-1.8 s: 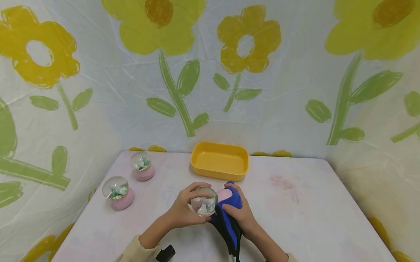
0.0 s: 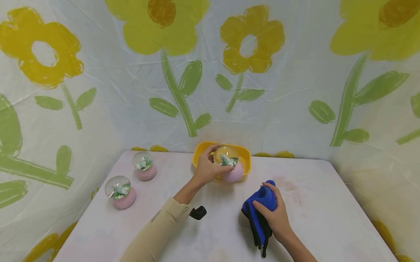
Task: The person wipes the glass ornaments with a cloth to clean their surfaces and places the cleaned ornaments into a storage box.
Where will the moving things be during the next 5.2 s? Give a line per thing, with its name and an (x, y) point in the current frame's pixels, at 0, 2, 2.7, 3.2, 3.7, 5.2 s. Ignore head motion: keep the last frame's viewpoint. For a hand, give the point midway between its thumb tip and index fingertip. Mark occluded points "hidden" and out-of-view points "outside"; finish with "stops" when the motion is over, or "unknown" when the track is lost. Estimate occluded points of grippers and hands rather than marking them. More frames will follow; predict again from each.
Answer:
snow globe with pink base: (228, 163) (238, 150) (238, 155) stops
blue and black cloth: (260, 213) (265, 212) (265, 213) (266, 213) (259, 213) (240, 211)
left hand: (234, 157) (247, 145) (248, 150) (246, 148) (226, 155) (122, 204)
right hand: (265, 191) (270, 190) (271, 190) (271, 191) (264, 190) (245, 189)

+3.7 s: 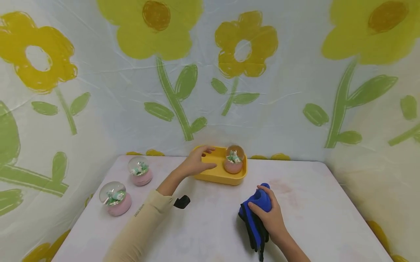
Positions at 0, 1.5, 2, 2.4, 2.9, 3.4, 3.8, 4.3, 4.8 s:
snow globe with pink base: (115, 199) (115, 199) (118, 198) (121, 196) (122, 193) (145, 181) (174, 183) (201, 194) (207, 200)
blue and black cloth: (256, 216) (236, 215) (229, 215) (229, 217) (232, 215) (233, 214) (233, 214) (231, 212) (223, 215)
left hand: (222, 158) (117, 210) (126, 201) (130, 198) (131, 195) (153, 185) (180, 187) (205, 194) (213, 200)
right hand: (261, 193) (241, 192) (235, 192) (234, 194) (236, 193) (238, 192) (238, 193) (234, 192) (223, 195)

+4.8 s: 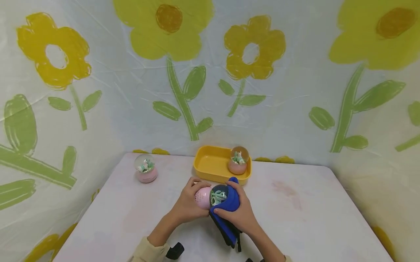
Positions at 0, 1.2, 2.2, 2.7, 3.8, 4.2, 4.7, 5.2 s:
snow globe with pink base: (213, 197) (214, 200) (216, 205) (210, 212) (218, 203) (216, 202) (219, 204) (213, 205)
blue and black cloth: (228, 213) (233, 212) (235, 219) (228, 215) (236, 212) (236, 212) (236, 216) (231, 209)
right hand: (228, 193) (240, 193) (231, 195) (222, 217) (232, 202) (231, 198) (232, 198) (230, 203)

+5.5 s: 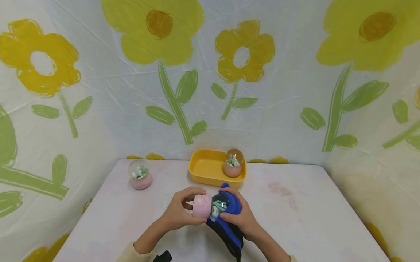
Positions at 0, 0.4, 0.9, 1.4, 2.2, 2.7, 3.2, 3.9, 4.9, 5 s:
snow globe with pink base: (211, 207) (209, 207) (209, 203) (208, 206) (211, 198) (210, 204) (211, 201) (211, 202) (213, 198) (213, 197)
blue and black cloth: (228, 218) (229, 218) (228, 210) (230, 219) (229, 203) (230, 218) (228, 208) stops
left hand: (213, 207) (214, 207) (211, 197) (211, 203) (213, 190) (214, 201) (215, 201) (212, 194) stops

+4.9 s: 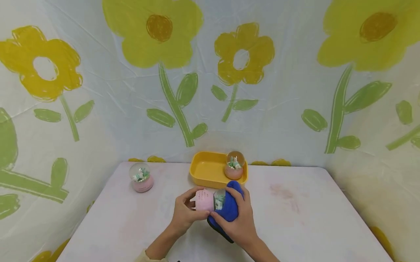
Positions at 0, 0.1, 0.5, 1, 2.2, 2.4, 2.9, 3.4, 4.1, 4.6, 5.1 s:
snow globe with pink base: (213, 201) (213, 199) (210, 204) (208, 211) (206, 212) (206, 214) (203, 208) (207, 208) (205, 208) stops
blue and black cloth: (227, 210) (228, 210) (227, 216) (226, 221) (229, 226) (228, 224) (222, 212) (225, 220) (223, 214) (222, 224) (221, 214)
left hand: (214, 199) (214, 197) (210, 197) (213, 210) (210, 205) (210, 209) (204, 200) (209, 203) (205, 198) (206, 205) (206, 199)
right hand: (225, 199) (228, 198) (231, 195) (220, 207) (223, 205) (219, 209) (217, 210) (226, 197) (224, 199) (219, 201) (216, 208)

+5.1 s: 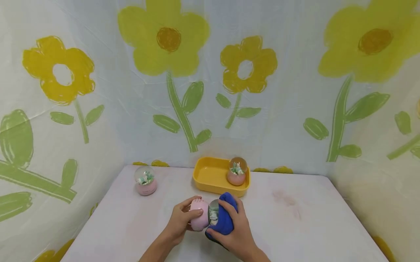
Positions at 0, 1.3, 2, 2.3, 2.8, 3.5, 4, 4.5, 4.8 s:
snow globe with pink base: (207, 214) (210, 214) (206, 221) (207, 217) (208, 216) (223, 213) (219, 214) (217, 215) (215, 214)
blue and black cloth: (224, 218) (225, 218) (224, 233) (224, 225) (227, 223) (237, 224) (234, 223) (232, 220) (229, 219)
left hand: (210, 203) (211, 206) (210, 212) (210, 214) (210, 206) (222, 209) (219, 213) (222, 203) (224, 208)
right hand: (220, 212) (221, 214) (224, 208) (217, 214) (226, 213) (244, 204) (237, 203) (230, 207) (226, 209)

